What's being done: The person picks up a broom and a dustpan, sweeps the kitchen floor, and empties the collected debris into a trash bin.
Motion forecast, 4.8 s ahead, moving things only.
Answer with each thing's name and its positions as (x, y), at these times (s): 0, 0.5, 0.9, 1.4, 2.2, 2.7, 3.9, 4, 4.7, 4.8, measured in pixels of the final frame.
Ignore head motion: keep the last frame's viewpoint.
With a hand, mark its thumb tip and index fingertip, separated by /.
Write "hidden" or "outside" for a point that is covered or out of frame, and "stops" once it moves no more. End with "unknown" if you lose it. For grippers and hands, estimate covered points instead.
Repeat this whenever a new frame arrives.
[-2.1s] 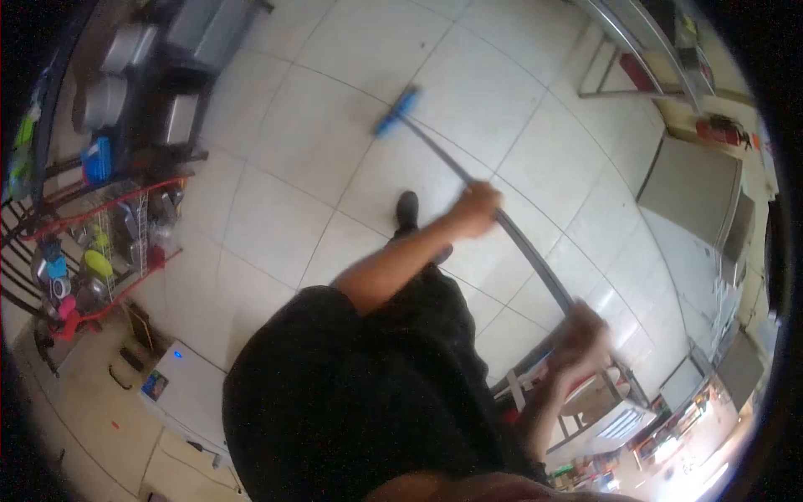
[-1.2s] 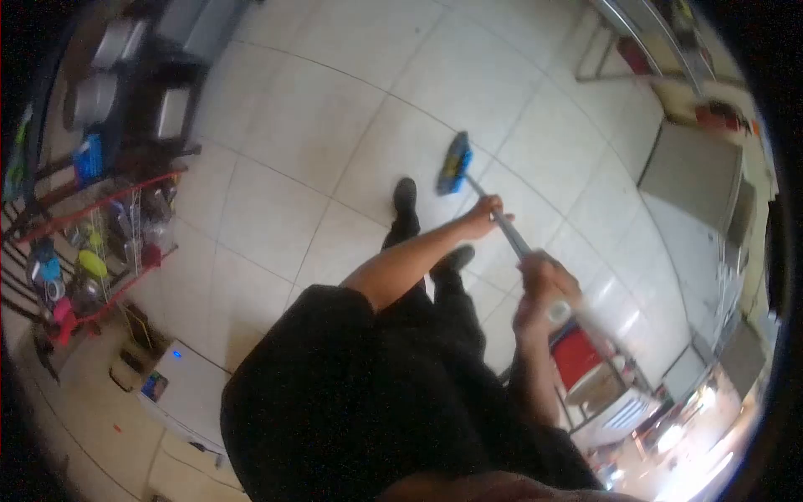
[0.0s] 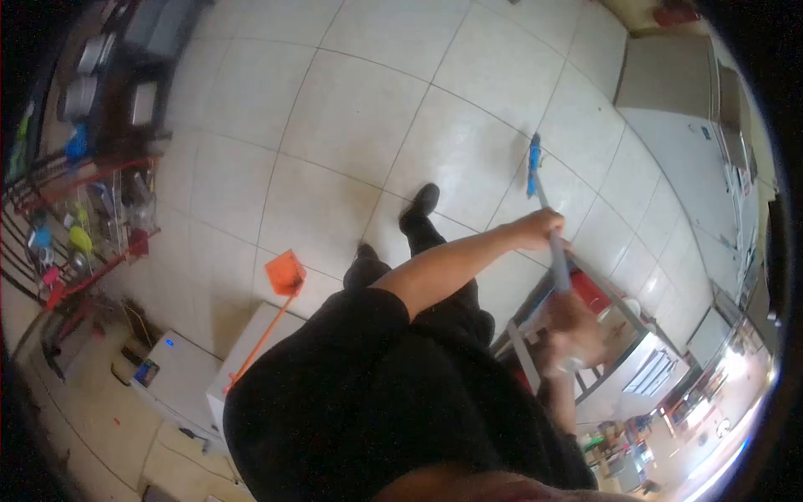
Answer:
blue broom: (545, 205) (314, 170) (346, 203) (257, 227) (321, 232) (278, 278) (335, 366) (331, 378) (537, 349) (514, 354)
orange long-handled dustpan: (285, 301) (285, 301) (285, 301) (285, 301) (240, 347) (287, 406) (442, 452) (439, 451) (453, 457) (459, 464)
left hand: (566, 249)/(551, 233) (377, 192)/(365, 180) (424, 219)/(413, 208) (316, 273)/(312, 262) (224, 389)/(228, 387) (306, 453)/(309, 450) (463, 475)/(464, 473) (464, 477)/(465, 476) (469, 474)/(469, 473) (473, 476)/(473, 475)
right hand: (550, 335)/(559, 334) (415, 243)/(399, 239) (309, 313)/(327, 324) (328, 334)/(327, 315) (415, 265)/(417, 256) (354, 279)/(360, 275) (394, 355)/(399, 352) (380, 368)/(382, 362) (602, 379)/(605, 370) (589, 383)/(591, 376)

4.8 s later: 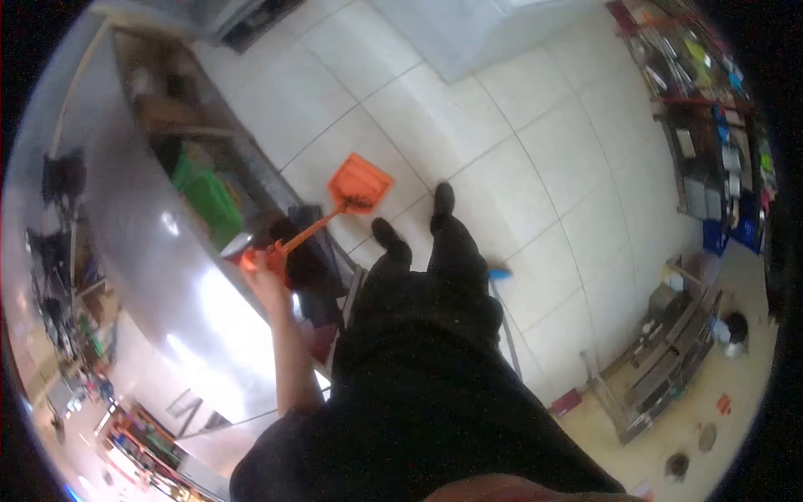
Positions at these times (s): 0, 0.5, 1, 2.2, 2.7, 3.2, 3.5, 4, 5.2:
blue broom: (508, 333) (370, 38) (406, 58) (420, 100) (354, 9) (483, 205) (470, 172) (324, 58) (305, 134)
orange long-handled dustpan: (327, 220) (278, 181) (285, 125) (268, 137) (289, 150) (318, 226) (336, 255) (339, 229) (333, 282)
left hand: (260, 252)/(253, 248) (229, 204)/(222, 206) (226, 171)/(221, 171) (227, 199)/(226, 199) (241, 251)/(237, 253) (287, 300)/(280, 298) (309, 316)/(300, 313) (331, 326)/(325, 327) (359, 369)/(356, 369)
right hand: (545, 423)/(548, 421) (439, 97)/(442, 94) (475, 115)/(480, 121) (517, 161)/(531, 175) (394, 37)/(404, 49) (540, 310)/(543, 310) (544, 287)/(542, 280) (361, 92)/(368, 96) (367, 157)/(370, 156)

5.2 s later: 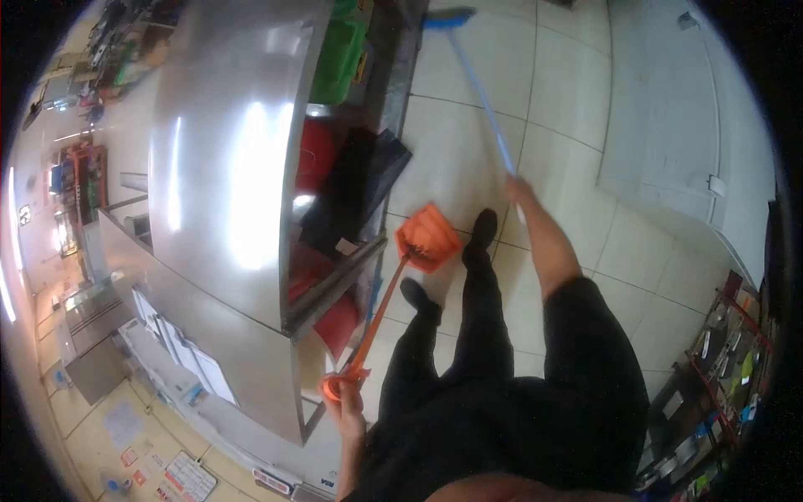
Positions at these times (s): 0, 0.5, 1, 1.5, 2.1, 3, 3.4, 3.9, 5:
blue broom: (484, 100) (494, 305) (448, 219) (480, 351) (529, 203) (565, 78) (547, 106) (507, 247) (455, 355)
orange long-handled dustpan: (399, 272) (353, 383) (346, 377) (347, 380) (430, 328) (421, 79) (396, 0) (413, 20) (409, 440)
left hand: (343, 383)/(337, 375) (321, 419)/(317, 410) (316, 430)/(313, 422) (315, 424)/(311, 416) (353, 431)/(345, 417) (322, 126)/(318, 116) (331, 22)/(328, 23) (327, 21)/(326, 22) (295, 465)/(293, 448)
right hand: (509, 178)/(510, 179) (517, 418)/(520, 422) (477, 312)/(480, 309) (511, 465)/(516, 469) (526, 314)/(527, 307) (571, 172)/(566, 191) (536, 217)/(543, 217) (474, 433)/(483, 430) (455, 428)/(456, 426)

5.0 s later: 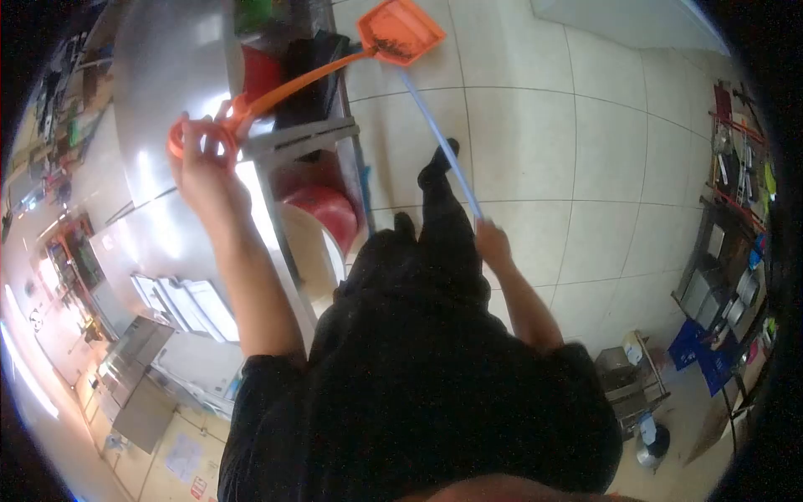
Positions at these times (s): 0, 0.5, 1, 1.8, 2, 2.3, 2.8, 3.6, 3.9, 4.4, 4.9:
blue broom: (434, 125) (428, 292) (418, 229) (423, 372) (429, 337) (463, 213) (446, 305) (508, 262) (518, 230) (419, 370) (509, 313)
orange long-handled dustpan: (345, 61) (261, 312) (272, 339) (342, 389) (346, 386) (342, 345) (358, 305) (385, 309) (384, 292) (389, 307) (398, 339)
left hand: (187, 124)/(192, 115) (197, 319)/(197, 299) (213, 353)/(208, 333) (269, 409)/(264, 395) (259, 408)/(253, 393) (246, 374)/(241, 354) (258, 339)/(254, 320) (323, 313)/(315, 303) (334, 291)/(329, 280) (347, 300)/(344, 291) (351, 344)/(349, 334)
right hand: (481, 228)/(483, 228) (476, 378)/(484, 383) (450, 306)/(452, 310) (424, 441)/(428, 443) (421, 411)/(422, 414) (457, 279)/(456, 282) (428, 395)/(431, 392) (480, 319)/(479, 317) (491, 293)/(483, 299) (387, 445)/(389, 445) (466, 348)/(457, 347)

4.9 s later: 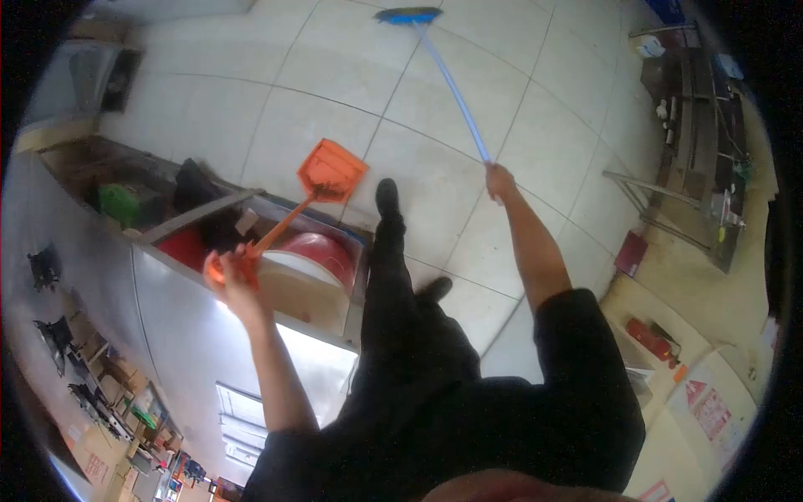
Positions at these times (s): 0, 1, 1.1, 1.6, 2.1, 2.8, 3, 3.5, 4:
blue broom: (452, 85) (525, 297) (539, 241) (488, 302) (472, 401) (522, 292) (486, 371) (522, 363) (579, 258)
orange long-handled dustpan: (299, 210) (513, 405) (511, 410) (447, 448) (400, 463) (413, 429) (408, 448) (422, 442) (448, 402)
left hand: (222, 259)/(215, 252) outside outside (396, 491)/(388, 484) (361, 488)/(355, 482) (374, 488)/(366, 484) (369, 485)/(363, 479) (378, 479)/(372, 474) (407, 473)/(402, 470)
right hand: (489, 171)/(488, 185) (525, 380)/(524, 384) (532, 318)/(531, 320) (486, 381)/(487, 377) (475, 465)/(474, 470) (505, 352)/(505, 350) (476, 434)/(475, 433) (502, 423)/(497, 426) (552, 302)/(544, 309)

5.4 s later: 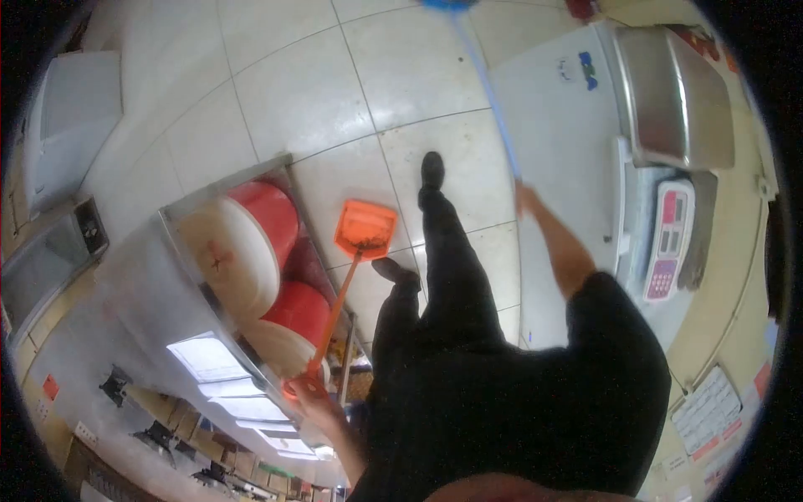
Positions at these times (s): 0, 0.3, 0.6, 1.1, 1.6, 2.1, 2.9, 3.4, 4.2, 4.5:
blue broom: (491, 92) (484, 256) (481, 322) (442, 205) (487, 301) (421, 219) (402, 331) (462, 372) (431, 363) (481, 404)
orange long-handled dustpan: (351, 270) (341, 324) (329, 365) (337, 375) (388, 402) (417, 407) (414, 449) (414, 453) (420, 458) (419, 460)
left hand: (294, 380)/(294, 375) (292, 384)/(284, 377) (296, 399)/(289, 391) (315, 425)/(308, 417) (362, 449)/(353, 444) (405, 469)/(398, 467) (410, 477)/(405, 475) (409, 475)/(404, 473) (419, 482)/(415, 480) (415, 477)/(410, 475)
right hand: (510, 189)/(512, 179) (497, 370)/(499, 372) (496, 422)/(498, 429) (478, 298)/(481, 298) (525, 378)/(527, 379) (462, 277)/(465, 273) (452, 361)/(459, 361) (520, 413)/(527, 410) (501, 393)/(505, 387) (541, 442)/(548, 441)

